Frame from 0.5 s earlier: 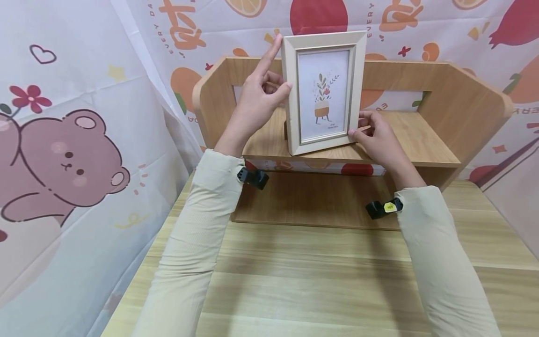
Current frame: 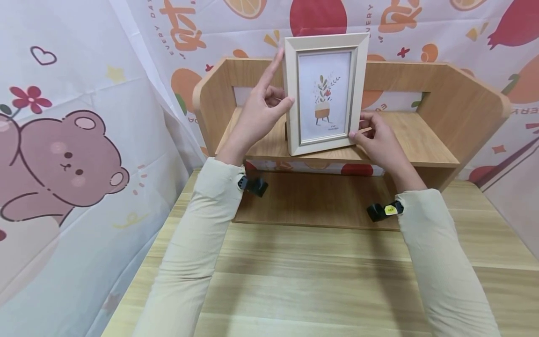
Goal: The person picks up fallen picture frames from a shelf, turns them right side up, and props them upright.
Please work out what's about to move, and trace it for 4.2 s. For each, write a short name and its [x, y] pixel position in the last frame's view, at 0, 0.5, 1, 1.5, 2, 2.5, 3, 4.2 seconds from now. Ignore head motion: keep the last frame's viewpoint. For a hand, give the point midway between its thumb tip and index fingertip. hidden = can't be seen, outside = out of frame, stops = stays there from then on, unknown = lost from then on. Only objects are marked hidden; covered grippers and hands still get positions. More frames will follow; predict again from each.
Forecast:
left hand: [274, 72] [275, 80] [276, 92] [277, 98] stops

